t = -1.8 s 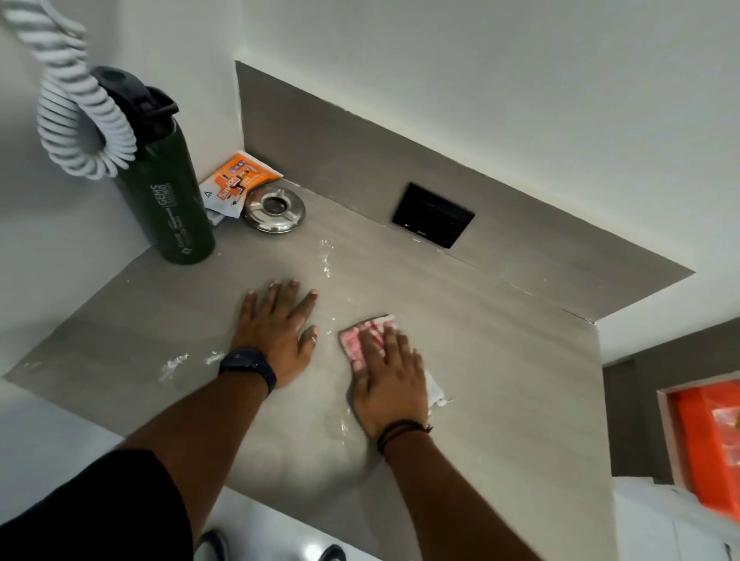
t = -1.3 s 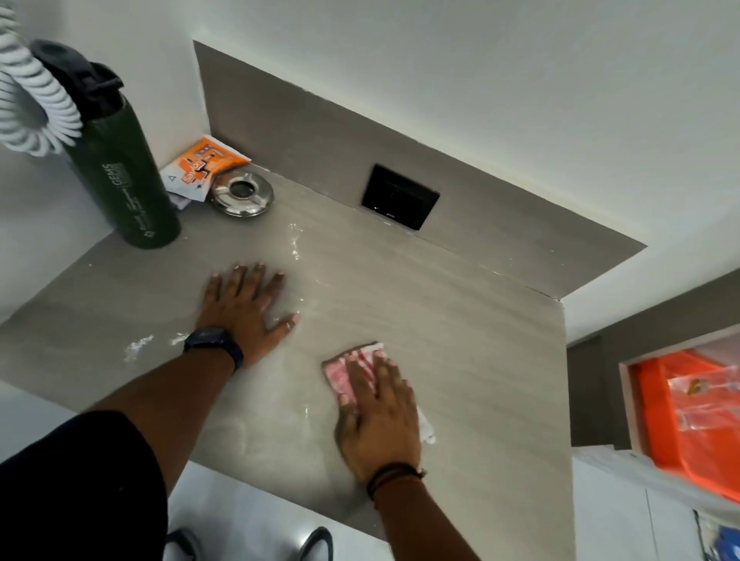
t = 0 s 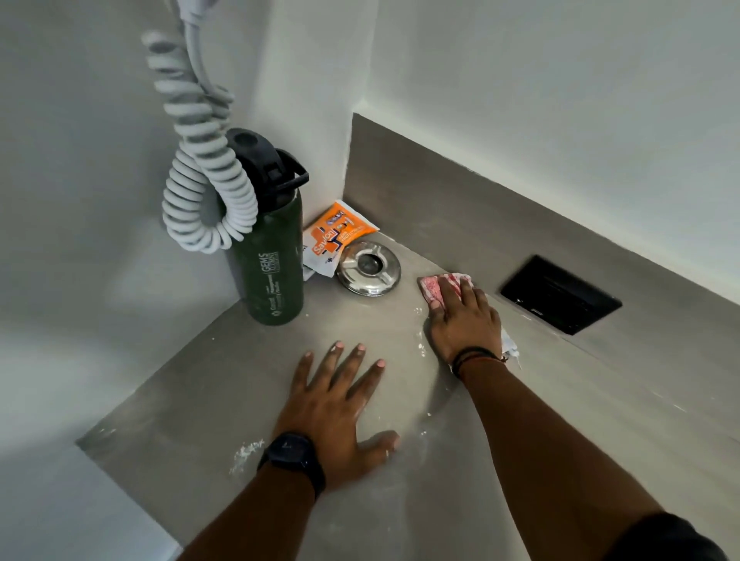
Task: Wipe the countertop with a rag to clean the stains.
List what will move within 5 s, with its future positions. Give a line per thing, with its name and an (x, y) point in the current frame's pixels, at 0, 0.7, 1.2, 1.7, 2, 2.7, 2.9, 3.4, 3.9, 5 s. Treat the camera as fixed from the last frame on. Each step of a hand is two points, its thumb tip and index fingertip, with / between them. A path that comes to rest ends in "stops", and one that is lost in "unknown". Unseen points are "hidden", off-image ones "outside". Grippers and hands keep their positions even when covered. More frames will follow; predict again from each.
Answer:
red and white checked rag: (457, 303) (407, 344) (434, 336) (385, 350) (315, 397) (440, 476) (386, 505) outside (498, 528) (309, 346)
left hand: (394, 431)/(381, 352) (392, 429)/(365, 354) (397, 434)/(338, 341) (366, 462)/(312, 347) (287, 498)/(249, 367) (314, 558)/(309, 405) outside/(304, 420) outside/(330, 466) outside/(312, 452) (221, 517)/(204, 373)
right hand: (438, 305)/(445, 278) (390, 364)/(386, 325) (415, 340)/(423, 305) (364, 368)/(367, 326) (290, 429)/(289, 376) (414, 485)/(426, 437) (355, 525)/(370, 463) outside (468, 519)/(490, 474) (290, 357)/(297, 318)

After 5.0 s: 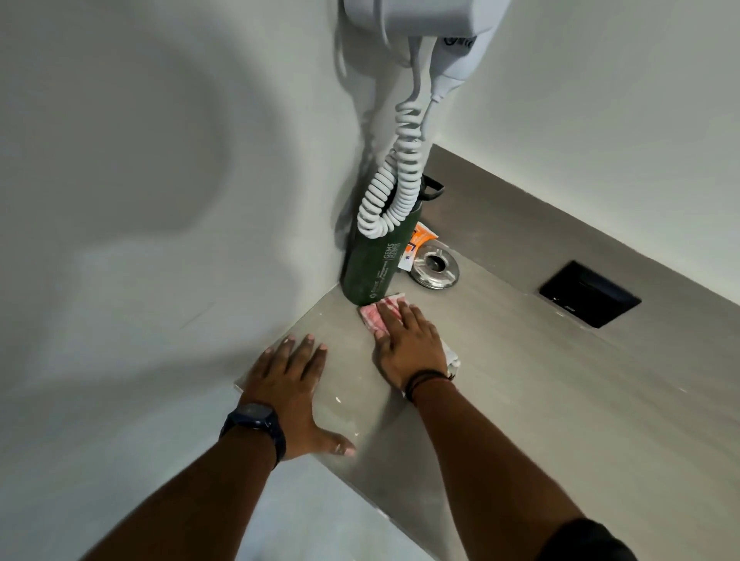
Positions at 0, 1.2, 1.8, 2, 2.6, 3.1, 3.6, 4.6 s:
red and white checked rag: (395, 324) (303, 353) (393, 365) (392, 368) (383, 422) (522, 507) (392, 415) (352, 347)
left hand: (350, 442)/(321, 339) (338, 443)/(254, 365) (342, 449)/(302, 341) (337, 458)/(296, 347) (326, 479)/(297, 357) (357, 503)/(345, 374) (250, 450)/(274, 360) (333, 474)/(281, 359)
right hand: (382, 332)/(384, 302) (284, 372)/(279, 339) (381, 387)/(375, 344) (375, 388)/(373, 346) (365, 456)/(363, 404) (489, 509)/(509, 469) (353, 429)/(375, 385) (335, 363)/(333, 322)

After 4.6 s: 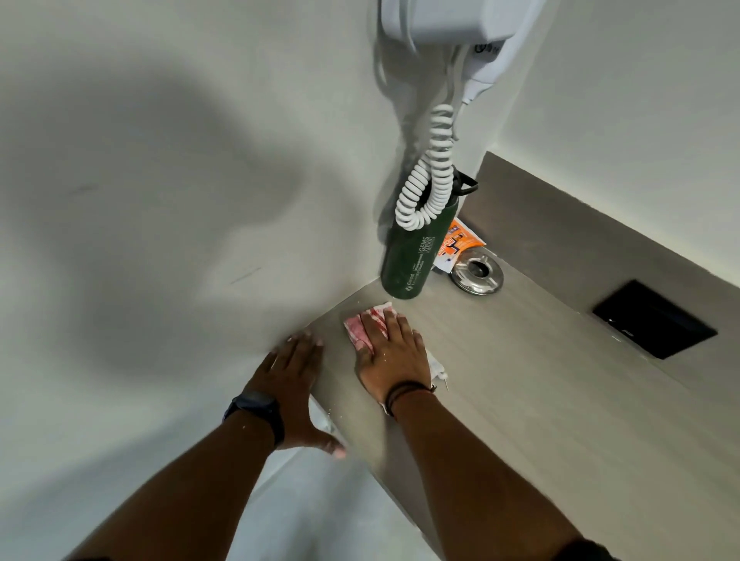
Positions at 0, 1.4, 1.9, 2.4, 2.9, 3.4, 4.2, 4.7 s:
red and white checked rag: (382, 335) (356, 394) outside outside outside outside outside outside
left hand: (345, 442)/(316, 333) (295, 429)/(317, 334) (470, 539)/(470, 412) outside/(496, 426) outside/(590, 511) outside outside outside
right hand: (364, 346)/(368, 310) (339, 419)/(344, 375) outside/(608, 522) outside/(612, 551) outside outside outside outside

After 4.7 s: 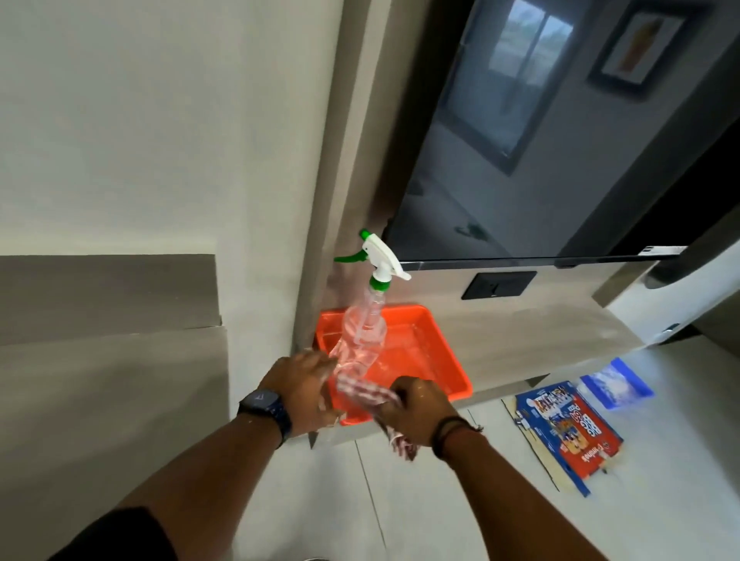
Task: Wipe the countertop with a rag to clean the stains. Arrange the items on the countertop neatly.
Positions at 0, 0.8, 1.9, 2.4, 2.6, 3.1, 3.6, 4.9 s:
red and white checked rag: (375, 401) (388, 368) (426, 357) stops
green water bottle: outside outside outside outside outside outside outside (187, 319)
left hand: (344, 409)/(339, 355) (374, 401)/(330, 332) outside unknown
right hand: (379, 406)/(395, 409) (380, 369)/(398, 330) (169, 304)/(250, 266) outside outside outside outside (44, 374)/(153, 357)

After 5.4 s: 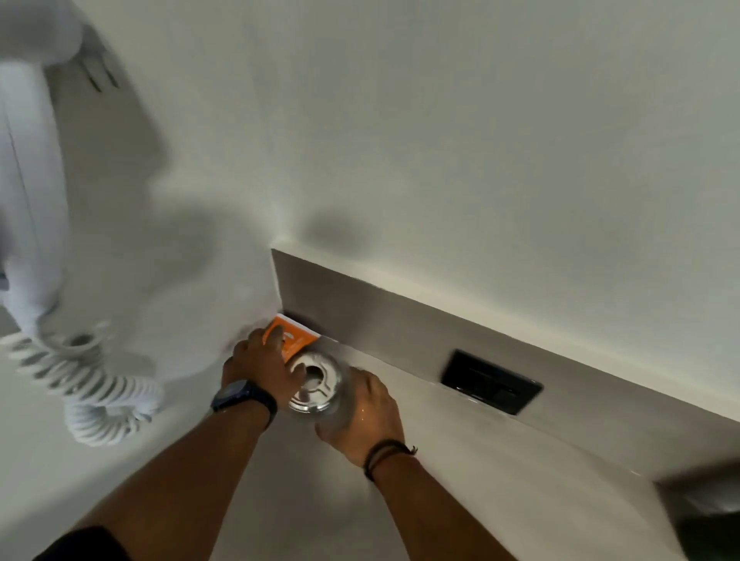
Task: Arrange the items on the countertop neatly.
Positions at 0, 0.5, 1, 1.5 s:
round steel ashtray: (313, 382) (335, 382) (549, 464) (539, 465)
orange and white tube: (287, 341) (290, 343) (426, 409) (411, 397)
left hand: (304, 364)/(280, 326) (296, 366)/(284, 335) (430, 434)/(415, 393) (415, 431)/(396, 391)
right hand: (313, 423)/(344, 367) (307, 403)/(345, 356) (522, 479)/(570, 447) (512, 480)/(560, 449)

